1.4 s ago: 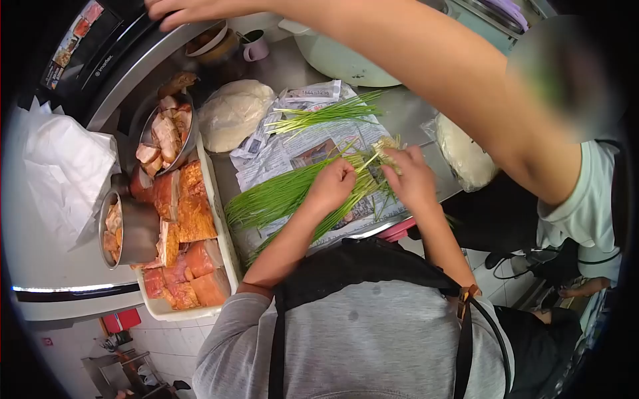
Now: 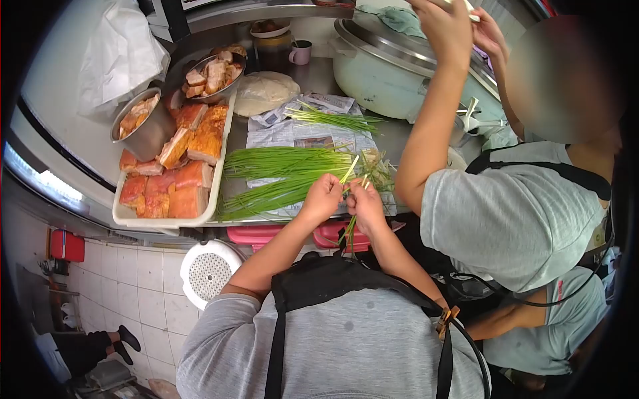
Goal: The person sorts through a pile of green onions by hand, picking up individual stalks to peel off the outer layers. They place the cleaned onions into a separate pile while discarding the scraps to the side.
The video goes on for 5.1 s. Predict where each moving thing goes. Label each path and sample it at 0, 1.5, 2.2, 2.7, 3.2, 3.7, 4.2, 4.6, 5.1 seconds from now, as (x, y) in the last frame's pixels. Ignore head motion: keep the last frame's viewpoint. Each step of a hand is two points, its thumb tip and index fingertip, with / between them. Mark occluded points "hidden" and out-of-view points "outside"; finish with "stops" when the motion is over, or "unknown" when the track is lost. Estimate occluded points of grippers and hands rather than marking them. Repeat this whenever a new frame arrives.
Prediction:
small bunch of green onions: (351, 198) (305, 173) (276, 129) hidden hidden hidden hidden hidden hidden
green onion stalk: hidden hidden hidden hidden hidden (325, 157) (343, 143) (345, 135) (362, 127)
left hand: (340, 184)/(339, 187) (289, 140)/(295, 144) (240, 118)/(245, 120) (309, 105)/(320, 108) (322, 110)/(320, 117) (331, 159)/(330, 160) (343, 142)/(344, 149) (344, 137)/(344, 140) (369, 129)/(370, 130)
right hand: (352, 184)/(353, 183) (319, 201)/(313, 204) (376, 180)/(375, 180) outside (374, 165)/(375, 159) (347, 153)/(347, 153) (368, 126)/(366, 127) (364, 134)/(364, 137) (398, 118)/(397, 121)

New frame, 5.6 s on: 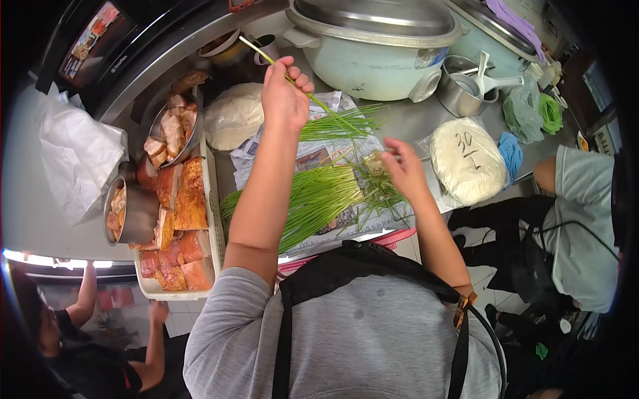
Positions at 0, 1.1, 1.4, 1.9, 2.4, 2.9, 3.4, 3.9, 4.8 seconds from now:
green onion stalk: (303, 90) (319, 117) hidden hidden hidden hidden hidden hidden hidden
pair of green onion stalks: hidden hidden (332, 186) (328, 178) (354, 154) (305, 116) (320, 124) hidden hidden
left hand: (280, 62)/(289, 62) (300, 121)/(304, 120) (333, 185)/(332, 189) (334, 173)/(337, 174) (362, 144)/(367, 150) (289, 101)/(296, 99) (291, 119)/(298, 121) (324, 166)/(316, 164) (358, 169)/(359, 168)
right hand: (383, 155)/(386, 144) (357, 190)/(357, 187) (360, 183)/(359, 177) (400, 150)/(400, 146) (371, 128)/(364, 126) (382, 154)/(374, 160) (364, 178)/(362, 177) (352, 183)/(351, 181) (384, 157)/(382, 159)

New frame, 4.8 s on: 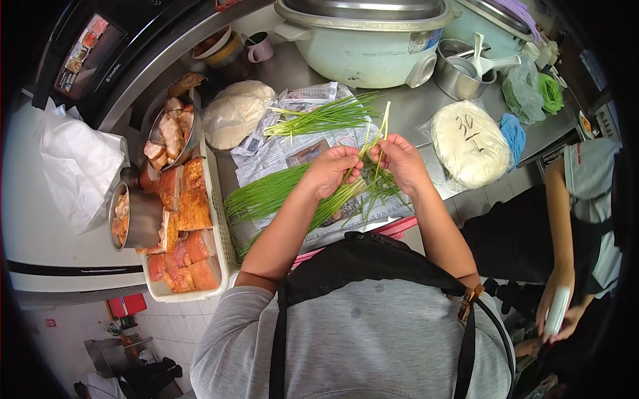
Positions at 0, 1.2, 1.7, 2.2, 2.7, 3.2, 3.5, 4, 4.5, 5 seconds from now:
green onion stalk: (353, 165) (385, 146) (313, 117) hidden hidden hidden hidden hidden hidden hidden
green onion stalk: (380, 155) (400, 162) (425, 151) (386, 148) (408, 138) (408, 143) (383, 153) (361, 137) (315, 96) (319, 115)
left hand: (358, 157)/(359, 155) (387, 141)/(387, 147) (278, 90)/(280, 93) (384, 136)/(386, 135) (371, 144)/(372, 147) (394, 135)/(398, 132) (388, 140)/(392, 145) (363, 119)/(365, 124) (292, 84)/(298, 84) (287, 119)/(288, 120)
right hand: (383, 142)/(381, 145) (400, 146)/(396, 135) (417, 147)/(412, 147) (378, 158)/(374, 152) (423, 142)/(424, 140) (415, 148)/(413, 152) (392, 137)/(388, 134) (412, 150)/(418, 146) (397, 151)/(394, 156) (405, 182)/(412, 183)

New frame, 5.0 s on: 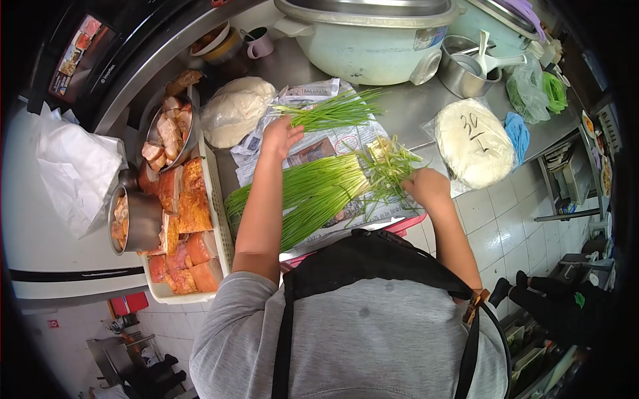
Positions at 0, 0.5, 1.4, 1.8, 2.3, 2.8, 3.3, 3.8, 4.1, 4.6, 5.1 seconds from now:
green onion stalk: hidden (311, 215) (313, 168) (308, 154) (292, 148) (342, 170) (308, 186) (291, 124) hidden hidden hidden
left hand: (288, 117)/(289, 118) (333, 199)/(330, 195) (328, 167)/(334, 162) (336, 154)/(339, 160) (319, 151)/(322, 157) (335, 154)/(340, 153) (326, 182)/(326, 187) (284, 123)/(290, 125) (275, 131)/(284, 129) (329, 163)/(334, 163) (360, 167)/(361, 167)
right hand: (409, 183)/(416, 184) (358, 191)/(357, 191) (385, 161)/(381, 160) (408, 171)/(407, 155) (358, 173)/(358, 175) (372, 173)/(372, 155) (411, 153)/(408, 151) (373, 194)/(370, 193) (356, 192)/(355, 191) (362, 178)/(360, 176) (368, 171)/(369, 169)

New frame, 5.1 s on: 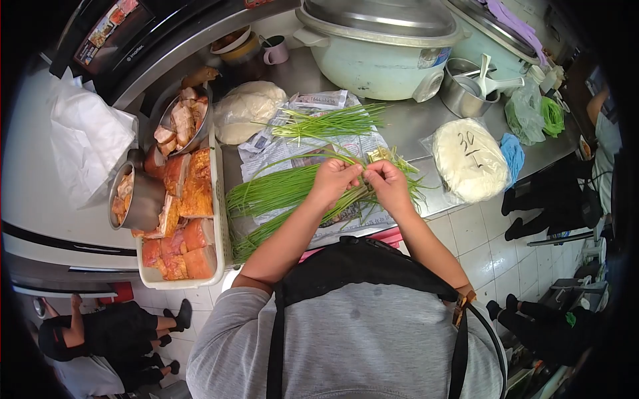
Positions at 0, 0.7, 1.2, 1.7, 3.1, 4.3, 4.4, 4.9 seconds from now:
green onion stalk: (327, 153) (321, 146) (318, 149) (332, 174) (335, 115) hidden hidden hidden
left hand: (360, 167)/(361, 168) (351, 155)/(357, 150) (352, 162)/(352, 171) (328, 178)/(326, 186) (327, 118)/(325, 116) (293, 109)/(291, 113) (304, 100)/(299, 100) (317, 119)/(316, 119)
right hand: (367, 172)/(368, 171) (379, 179)/(380, 179) (397, 182)/(396, 169) (376, 175)/(375, 167) (404, 178)/(400, 172) (357, 173)/(357, 171) (356, 173)/(355, 171) (355, 166)/(354, 166)

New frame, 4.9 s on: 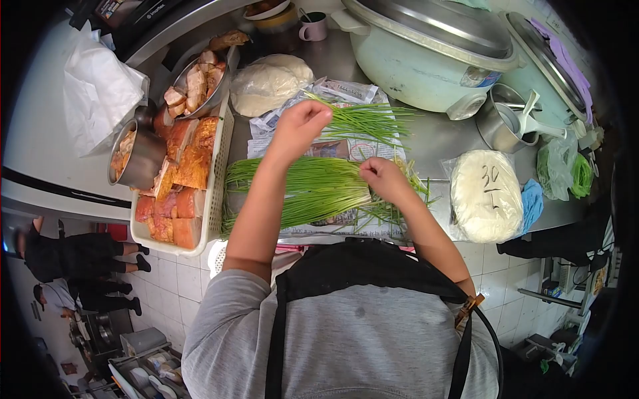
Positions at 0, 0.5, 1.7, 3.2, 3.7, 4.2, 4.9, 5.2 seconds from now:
green onion stalk: hidden (324, 176) (347, 175) (357, 130) hidden hidden hidden hidden
green onion stalk: hidden hidden hidden hidden hidden (334, 159) (360, 160) (365, 156)
left hand: (330, 117)/(329, 116) (343, 188)/(338, 189) (366, 173)/(364, 175) (327, 109)/(333, 110) (330, 102)/(334, 106) (339, 144)/(346, 144) (366, 164)/(363, 162) (373, 158)/(370, 158)
right hand: (362, 174)/(362, 173) (364, 181)/(362, 181) (378, 166)/(377, 164) (435, 153)/(430, 153) (376, 173)/(373, 170) (379, 154)/(379, 154) (383, 151)/(379, 149) (383, 157)/(382, 158)

